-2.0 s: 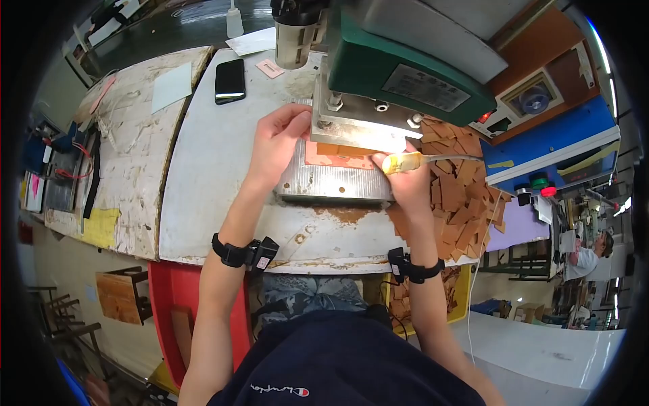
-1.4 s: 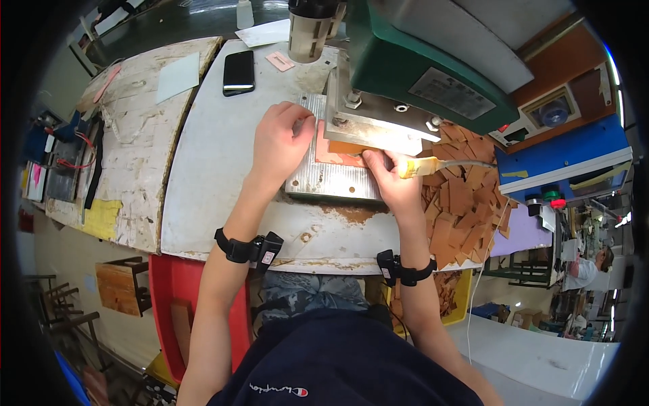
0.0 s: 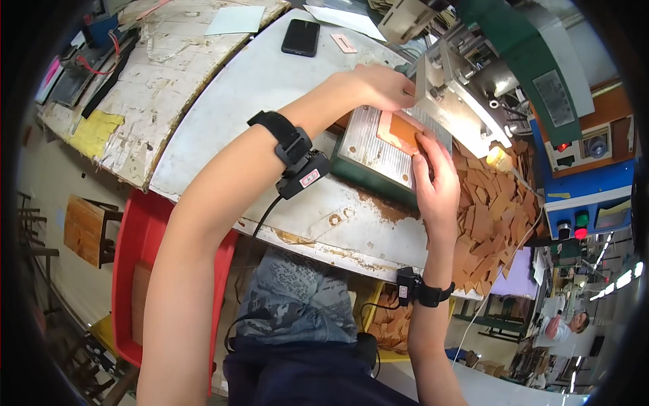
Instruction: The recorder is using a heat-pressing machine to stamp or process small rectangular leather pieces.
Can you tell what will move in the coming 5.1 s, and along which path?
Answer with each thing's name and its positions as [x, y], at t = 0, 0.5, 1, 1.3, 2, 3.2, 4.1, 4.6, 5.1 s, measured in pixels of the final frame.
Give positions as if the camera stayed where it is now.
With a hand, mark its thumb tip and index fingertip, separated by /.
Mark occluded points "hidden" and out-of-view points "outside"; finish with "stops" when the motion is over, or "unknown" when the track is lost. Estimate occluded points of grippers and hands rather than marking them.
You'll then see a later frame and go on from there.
brown leather rectangle: hidden hidden [394, 63] [322, 59] [331, 80] [331, 68] [346, 69] [320, 72] [338, 97]
brown leather rectangle: [405, 131] [408, 134] [412, 133] [425, 134] stops
left hand: [411, 105]/[412, 97] [405, 109]/[398, 96] [381, 56]/[379, 53] [303, 57]/[305, 47] [324, 81]/[324, 61] [326, 83]/[335, 69] [342, 83]/[350, 70] [317, 67]/[323, 67] [336, 92]/[333, 82]
right hand: [420, 157]/[424, 141] [420, 158]/[424, 140] [420, 157]/[424, 141] [476, 171]/[464, 172] [484, 175]/[486, 167] [488, 169]/[490, 161] [518, 157]/[518, 152] [488, 197]/[495, 196] [519, 198]/[517, 199]

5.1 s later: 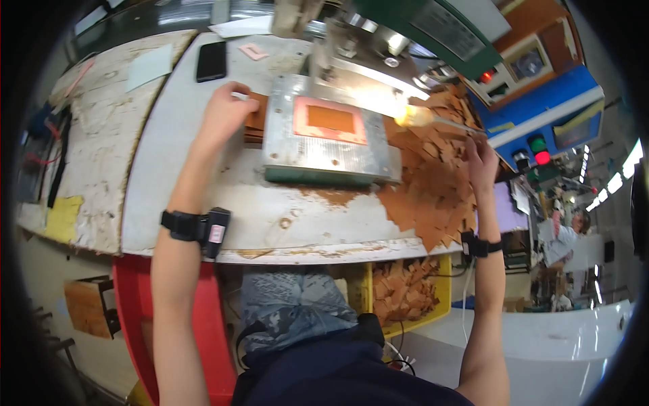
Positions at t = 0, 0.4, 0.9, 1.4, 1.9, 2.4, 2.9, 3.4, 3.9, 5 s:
brown leather rectangle: [331, 119] [331, 119] [282, 110] [246, 106] [256, 107] [256, 107] [256, 107] [256, 107] [256, 107] hidden
brown leather rectangle: hidden [379, 136] [352, 134] [322, 133] hidden hidden hidden [330, 133] hidden [242, 121]
brown leather rectangle: hidden hidden hidden hidden hidden hidden hidden [445, 171] [374, 137] hidden
left hand: [252, 104]/[248, 94] [255, 105]/[246, 98] [311, 120]/[316, 110] [238, 100]/[238, 102] [230, 116]/[231, 89] [243, 145]/[264, 93] [254, 134]/[275, 94] [256, 135]/[264, 85] [324, 140]/[329, 130] [238, 115]/[224, 124]
right hand: [469, 140]/[469, 141] [414, 146]/[413, 137] [387, 134]/[386, 126] [354, 149]/[349, 135] [416, 182]/[409, 174] [420, 187]/[435, 171] [429, 197]/[445, 179] [453, 180]/[451, 176] [401, 145]/[399, 137] [414, 186]/[410, 175]

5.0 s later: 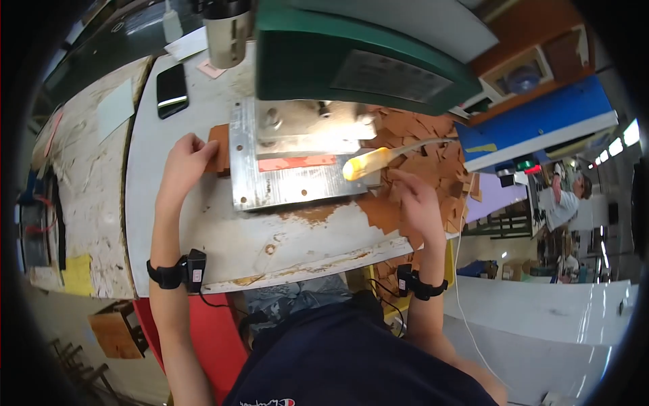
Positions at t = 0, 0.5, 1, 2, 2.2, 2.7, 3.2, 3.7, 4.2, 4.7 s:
brown leather rectangle: hidden hidden [385, 136] [304, 149] hidden hidden hidden hidden hidden hidden
left hand: [214, 141]/[203, 152] [225, 136]/[216, 137] [240, 120]/[244, 115] [200, 122]/[210, 116] [208, 127]/[216, 122] [211, 127]/[217, 120] stops
right hand: [401, 186]/[397, 174] [423, 177]/[437, 174] [400, 147]/[400, 137] [395, 172]/[388, 165] [426, 177]/[432, 157] [424, 186]/[427, 163] [412, 157]/[420, 146] [407, 197]/[426, 177] [398, 191]/[417, 180] [440, 164]/[442, 155]

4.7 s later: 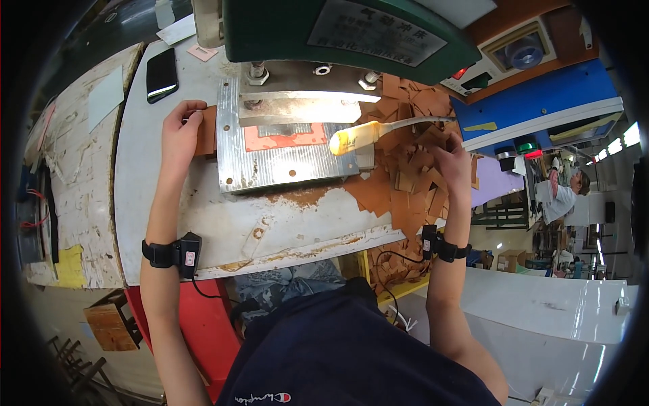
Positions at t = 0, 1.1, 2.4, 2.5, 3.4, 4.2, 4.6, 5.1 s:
brown leather rectangle: hidden hidden hidden hidden hidden [192, 101] [162, 119] [189, 136]
brown leather rectangle: hidden hidden [449, 174] [452, 176] [392, 142] [283, 128] [272, 124] [274, 126]
left hand: [198, 113]/[203, 106] [198, 112]/[204, 105] [201, 113]/[197, 103] [199, 110]/[195, 99] [232, 111]/[239, 105] [201, 101]/[206, 86] [174, 103]/[181, 92] [200, 109]/[204, 103]
right hand: [432, 147]/[434, 138] [411, 182]/[413, 171] [448, 187]/[452, 190] [451, 183]/[452, 187] [407, 148]/[402, 144] [310, 122]/[310, 118] [282, 152]/[290, 116] [301, 159]/[295, 135]

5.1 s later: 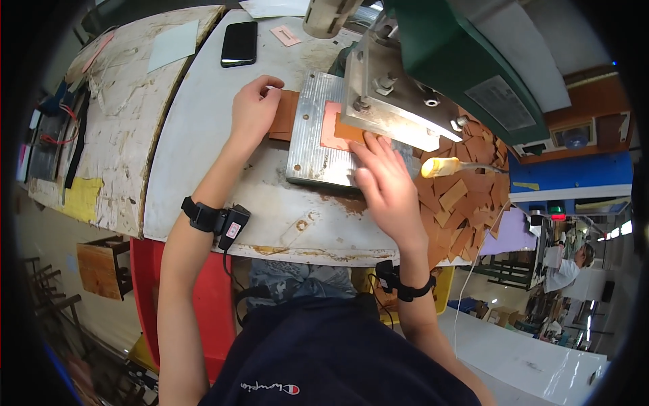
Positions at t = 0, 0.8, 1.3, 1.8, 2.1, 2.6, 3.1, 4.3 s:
brown leather rectangle: [283, 112] [302, 102] [302, 102] [302, 102] [302, 102] [302, 102] hidden hidden
brown leather rectangle: [349, 131] hidden hidden hidden hidden [263, 107] [270, 112] [281, 94]
brown leather rectangle: hidden hidden [470, 184] [346, 136] [354, 138] [353, 136] hidden hidden
left hand: [274, 90]/[277, 85] [277, 73]/[293, 74] [274, 74]/[282, 67] [333, 104]/[343, 104] [343, 114]/[354, 101] [260, 81]/[271, 79] [269, 90]/[273, 86] [324, 106]/[331, 101]
right hand: [366, 168]/[365, 145] [455, 189]/[463, 185] [472, 176]/[472, 176] [375, 143]/[377, 139] [372, 152]/[374, 137] [438, 181]/[434, 171] [426, 187]/[429, 168] [399, 144]/[398, 138]

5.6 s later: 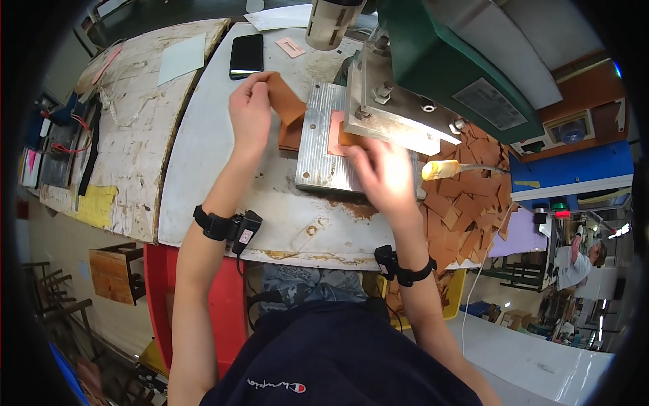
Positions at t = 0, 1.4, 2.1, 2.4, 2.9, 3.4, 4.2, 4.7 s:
brown leather rectangle: [285, 98] [299, 119] [301, 114] [301, 114] [301, 114] [301, 114] hidden hidden
brown leather rectangle: [347, 137] [359, 143] hidden hidden hidden [297, 103] [291, 119] [286, 121]
brown leather rectangle: hidden hidden hidden [477, 188] [352, 142] [369, 146] hidden hidden
left hand: [269, 85]/[280, 76] [271, 87]/[293, 94] [284, 93]/[296, 94] [288, 91]/[287, 87] [344, 112]/[354, 105] [282, 89]/[293, 83] [286, 100]/[282, 94] [286, 91]/[284, 83]
right hand: [361, 151]/[363, 135] [434, 189]/[429, 182] [478, 186]/[478, 188] [482, 180]/[485, 169] [381, 152]/[380, 142] [426, 178]/[426, 171] [470, 175]/[469, 174] [462, 165]/[460, 160]

